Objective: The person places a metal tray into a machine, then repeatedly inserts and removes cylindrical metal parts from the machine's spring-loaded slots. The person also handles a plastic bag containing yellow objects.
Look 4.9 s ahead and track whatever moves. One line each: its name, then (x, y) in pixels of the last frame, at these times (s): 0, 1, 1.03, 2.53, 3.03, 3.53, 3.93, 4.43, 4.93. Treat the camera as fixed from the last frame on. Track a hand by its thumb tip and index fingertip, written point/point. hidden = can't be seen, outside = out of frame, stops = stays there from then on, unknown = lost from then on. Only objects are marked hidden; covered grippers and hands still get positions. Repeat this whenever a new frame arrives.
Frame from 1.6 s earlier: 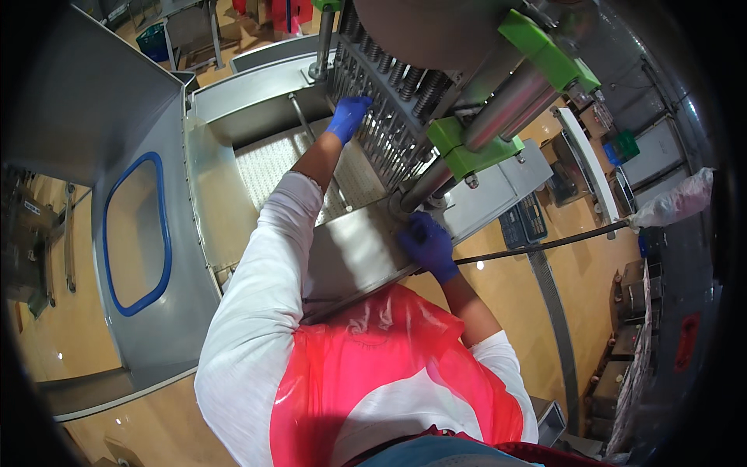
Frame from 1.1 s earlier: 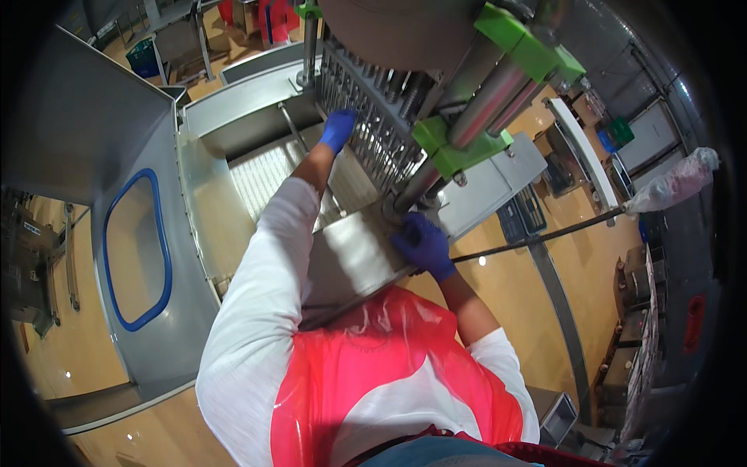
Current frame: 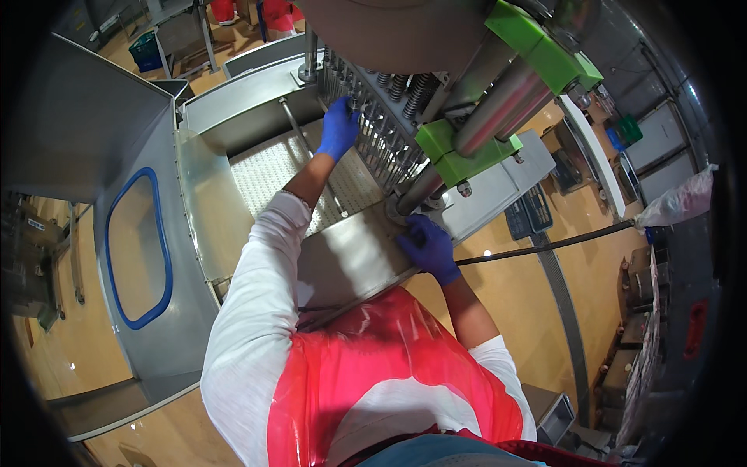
metal multi-needle injector piece with threaded round head: (354, 126) (303, 113) (308, 112) (362, 134) (363, 130) stops
left hand: (355, 113)/(349, 98) (303, 91)/(298, 88) (305, 91)/(301, 87) (364, 121)/(357, 116) (362, 114)/(355, 106) stops

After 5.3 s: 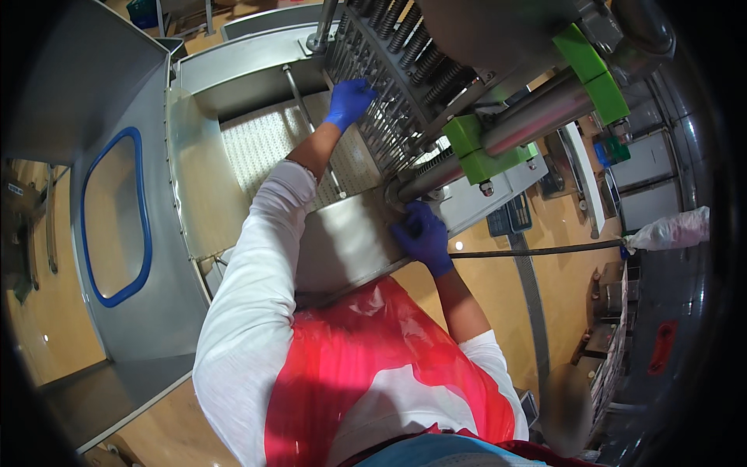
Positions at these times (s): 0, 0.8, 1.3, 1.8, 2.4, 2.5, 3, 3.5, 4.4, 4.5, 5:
metal multi-needle injector piece with threaded round head: (373, 109) (380, 107) (372, 97) (376, 105) (370, 101) (370, 99) (373, 101) (375, 104) (357, 115) (356, 117) (359, 102)
left hand: (374, 93)/(367, 88) (374, 91)/(372, 86) (367, 90)/(363, 71) (370, 85)/(373, 80) (365, 73)/(372, 71) (364, 72)/(368, 71) (367, 71)/(362, 73) (371, 72)/(376, 75) (363, 105)/(355, 94) (361, 107)/(354, 97) (363, 86)/(357, 80)

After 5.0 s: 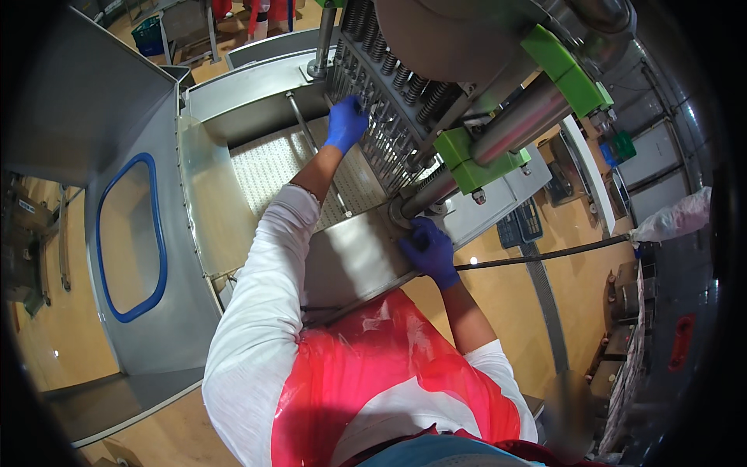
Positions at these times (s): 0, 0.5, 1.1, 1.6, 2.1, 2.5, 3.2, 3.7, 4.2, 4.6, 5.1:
metal multi-needle injector piece with threaded round head: (363, 125) (316, 109) (334, 119) (333, 138) (336, 119) (351, 119) (369, 130) (370, 128) (370, 130) (374, 128) (375, 126)
left hand: (366, 109)/(360, 103) (307, 79)/(311, 81) (337, 96)/(333, 86) (327, 102)/(329, 106) (340, 93)/(336, 86) (358, 104)/(351, 85) (375, 115)/(365, 105) (375, 114)/(367, 106) (374, 113)/(366, 105) (376, 113)/(369, 105) (376, 112)/(372, 107)

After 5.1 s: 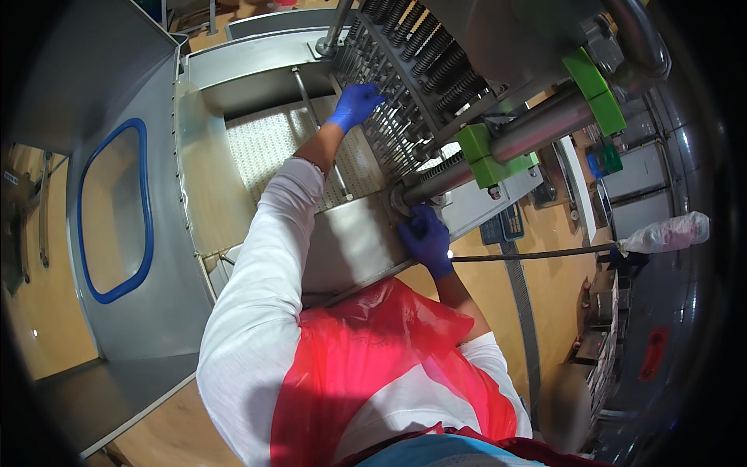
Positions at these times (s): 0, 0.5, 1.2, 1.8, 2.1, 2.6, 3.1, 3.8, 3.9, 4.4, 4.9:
metal multi-needle injector piece with threaded round head: (378, 112) (384, 116) (383, 112) (381, 112) (376, 115) (347, 86) (344, 82) (350, 92) (355, 106) (362, 118) (360, 99)
left hand: (381, 98)/(377, 93) (387, 100)/(382, 93) (380, 99)/(380, 94) (380, 98)/(377, 94) (380, 100)/(378, 94) (348, 54)/(346, 60) (349, 52)/(336, 46) (353, 68)/(343, 64) (359, 83)/(353, 82) (369, 109)/(360, 102) (363, 71)/(354, 69)

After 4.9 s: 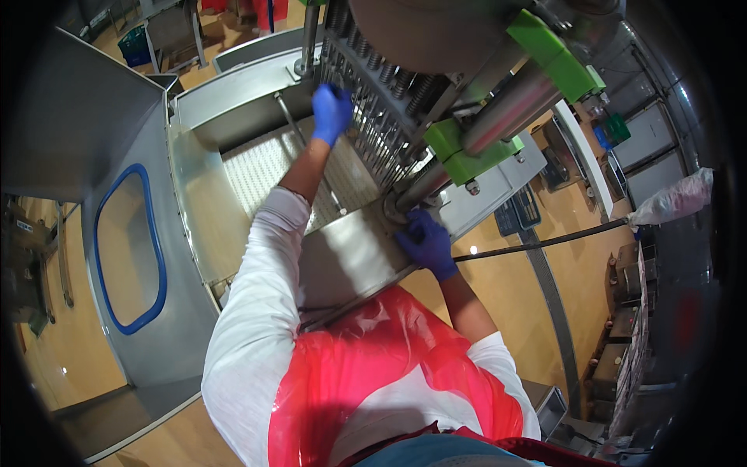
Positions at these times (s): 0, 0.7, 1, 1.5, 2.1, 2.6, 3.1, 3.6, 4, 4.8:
metal multi-needle injector piece with threaded round head: (347, 112) (341, 113) (345, 118) (352, 115) (360, 126) (360, 133) (365, 124) (369, 122) (374, 118) (375, 118)
left hand: (344, 84)/(335, 83) (351, 102)/(336, 91) (357, 111)/(343, 102) (365, 111)/(343, 93) (367, 113)/(353, 107) (366, 117)/(356, 117) (369, 112)/(361, 109) (369, 111)/(364, 108) (373, 110)/(366, 105) (373, 106)/(368, 100)

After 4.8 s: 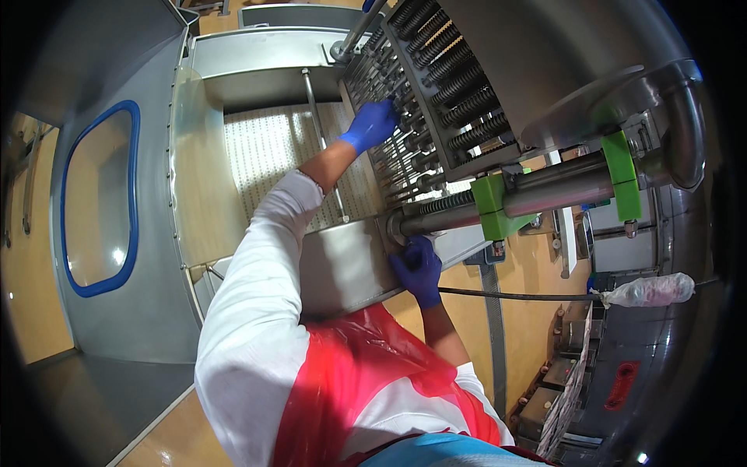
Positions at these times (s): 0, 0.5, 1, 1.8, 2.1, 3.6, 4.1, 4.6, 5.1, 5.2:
metal multi-needle injector piece with threaded round head: (394, 130) (393, 137) (387, 136) (377, 134) (373, 120) (475, 282) (493, 308) (485, 300) (392, 269) (388, 268)
left hand: (397, 117)/(393, 109) (396, 122)/(392, 118) (394, 120)/(386, 117) (387, 121)/(376, 117) (378, 96)/(367, 96) (491, 285)/(488, 274) (508, 327)/(500, 314) (493, 308)/(476, 295) (345, 169)/(335, 162) (342, 172)/(335, 166)
right hand: (392, 260)/(410, 243) (393, 259)/(410, 243) (391, 256)/(410, 237) (390, 258)/(407, 241) (390, 254)/(408, 237) (440, 321)/(449, 300) (449, 340)/(461, 324) (459, 324)/(460, 304) (405, 297)/(408, 277) (404, 292)/(408, 273)

